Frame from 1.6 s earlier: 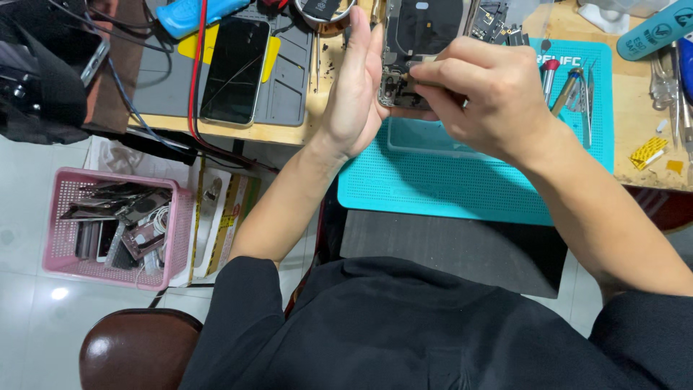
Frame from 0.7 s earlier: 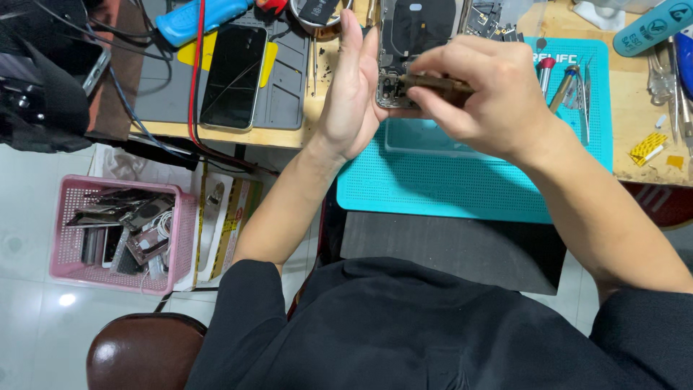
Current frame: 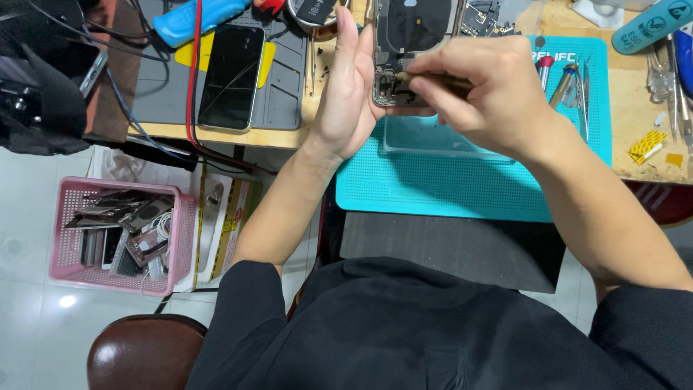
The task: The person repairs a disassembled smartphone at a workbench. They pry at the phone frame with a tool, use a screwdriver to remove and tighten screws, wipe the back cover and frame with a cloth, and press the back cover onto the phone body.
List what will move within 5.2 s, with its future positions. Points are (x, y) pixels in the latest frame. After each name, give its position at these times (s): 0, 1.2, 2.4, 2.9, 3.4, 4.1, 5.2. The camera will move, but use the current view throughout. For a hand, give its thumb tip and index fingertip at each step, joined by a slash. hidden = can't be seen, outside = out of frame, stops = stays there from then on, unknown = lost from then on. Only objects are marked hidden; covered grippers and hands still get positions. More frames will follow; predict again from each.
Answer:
white iPhone back housing: (415, 39) (413, 41) (425, 43) (481, 30) (451, 29) (347, 31) (355, 54)
brass screwdriver: (433, 80) (431, 79) (505, 89) (484, 126) (484, 126) hidden hidden
curved metal tweezers: (584, 101) (584, 101) hidden hidden (586, 81) (445, 81) (439, 95)
left hand: (333, 16)/(406, 6) (334, 23)/outside (385, 34)/(418, 24) (457, 38)/(473, 6) (457, 55)/(464, 42) (377, 60)/(392, 53) (387, 77)/(402, 77)
right hand: (417, 78)/(415, 71) (413, 79)/(418, 73) (502, 101)/(514, 87) (517, 98)/(521, 89) (589, 89)/(601, 79) (445, 92)/(445, 85) (438, 104)/(440, 98)

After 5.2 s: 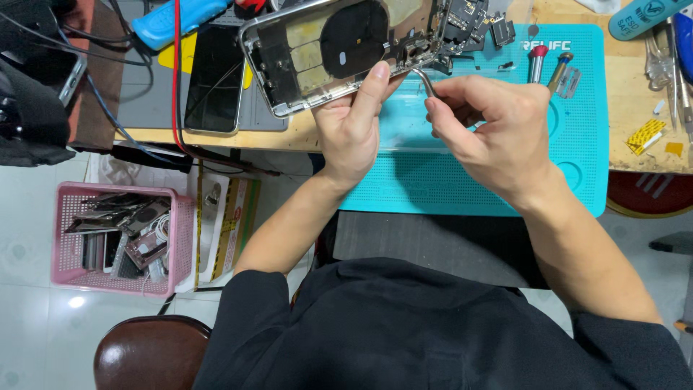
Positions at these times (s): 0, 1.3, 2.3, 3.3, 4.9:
white iPhone back housing: (344, 49) (350, 32) (312, 21) (392, 42) (445, 44)
curved metal tweezers: (430, 89) (425, 87) (468, 93) (450, 69) (594, 54)
left hand: (378, 72)/(393, 71) (372, 60)/(392, 65) (340, 48)/(353, 31) (402, 81)/(416, 68) (415, 43)/(425, 11)
right hand: (430, 98)/(432, 91) (426, 95)/(426, 103) (462, 96)/(454, 74) (453, 83)/(437, 56) (551, 72)/(579, 73)

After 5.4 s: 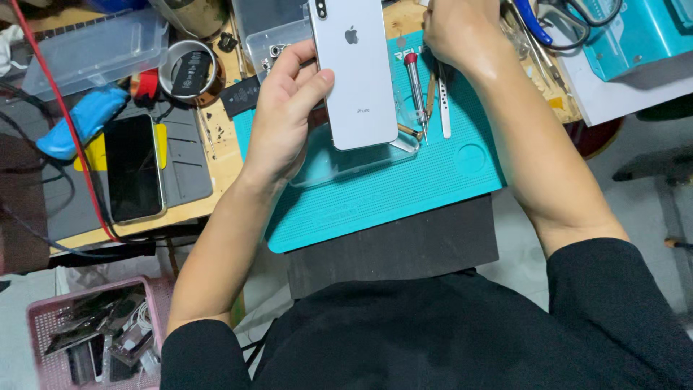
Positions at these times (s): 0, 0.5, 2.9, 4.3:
white iPhone back housing: (355, 67) (318, 73) (247, 110) (276, 74)
small white cloth: hidden (399, 24) hidden (206, 54)
left hand: (327, 71)/(331, 46) (295, 71)/(309, 42) (184, 93)/(231, 64) (263, 98)/(283, 63)

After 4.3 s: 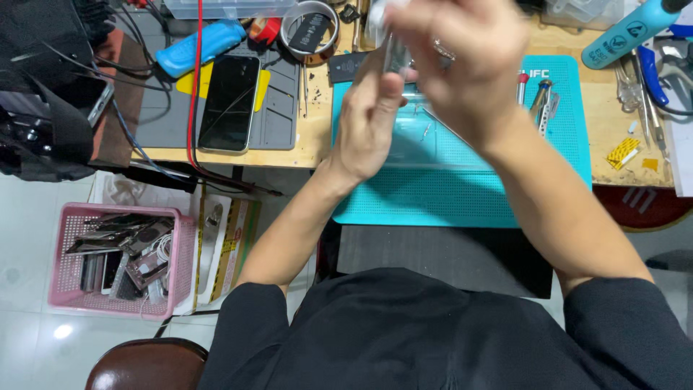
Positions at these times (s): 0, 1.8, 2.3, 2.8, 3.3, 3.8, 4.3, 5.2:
white iPhone back housing: (394, 60) (407, 69) (417, 75) (421, 85) (407, 51) (370, 35) (388, 62) (396, 76)
small white cloth: (379, 19) hidden hidden hidden (434, 53) (424, 86) (404, 114) (512, 35)
left hand: (379, 78)/(398, 51) (416, 73)/(387, 0) (447, 83)/(411, 21) (404, 34)/(393, 6) (402, 20)/(395, 6) (338, 6)/outside (335, 16)/(413, 5) (344, 13)/(434, 20)
right hand: (398, 38)/(389, 32) (429, 11)/(422, 2) unknown

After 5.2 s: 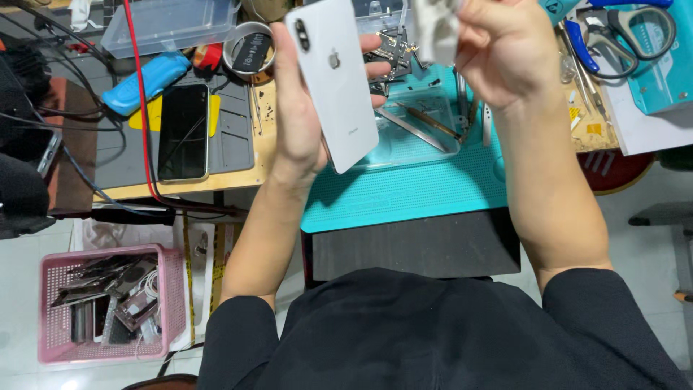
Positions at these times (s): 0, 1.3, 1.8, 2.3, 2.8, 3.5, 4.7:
white iPhone back housing: (336, 85) (309, 77) (336, 40) (360, 52) (364, 60) (344, 89) (335, 60)
small white cloth: (436, 30) (367, 84) (328, 67) (370, 13) (379, 44) (348, 33) (342, 46)
left hand: (271, 33)/(363, 27) (250, 43)/(322, 8) (293, 69)/(355, 32) (409, 108)/(325, 0) (388, 78)/(330, 1) (397, 99)/(342, 5) (390, 85)/(321, 9)
right hand: (457, 9)/outside (368, 96)/(378, 90) (341, 89)/(332, 76) (378, 15)/(374, 7) (384, 22)/(390, 44) (356, 43)/(362, 42) (343, 61)/(345, 50)

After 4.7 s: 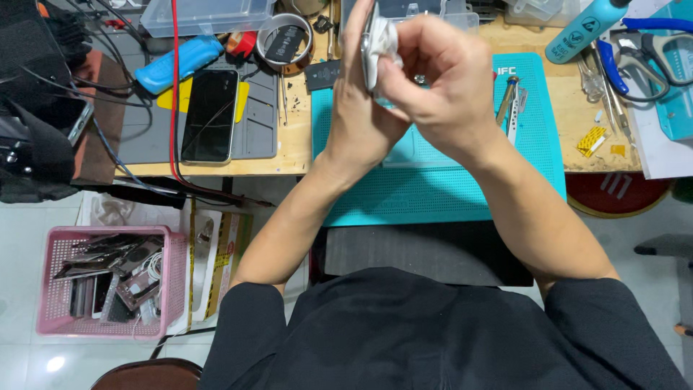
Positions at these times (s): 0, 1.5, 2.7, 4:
white iPhone back housing: (369, 60) (375, 118) (375, 98) (371, 81)
small white cloth: (380, 46) (365, 43) (379, 53) (396, 46)
left hand: (419, 89)/(364, 7) (401, 118)/(403, 84) (413, 119)/(374, 14) (306, 32)/(369, 27)
right hand: (379, 61)/(382, 50) (380, 67)/(376, 49) (383, 41)/(387, 44) (402, 62)/(411, 56)

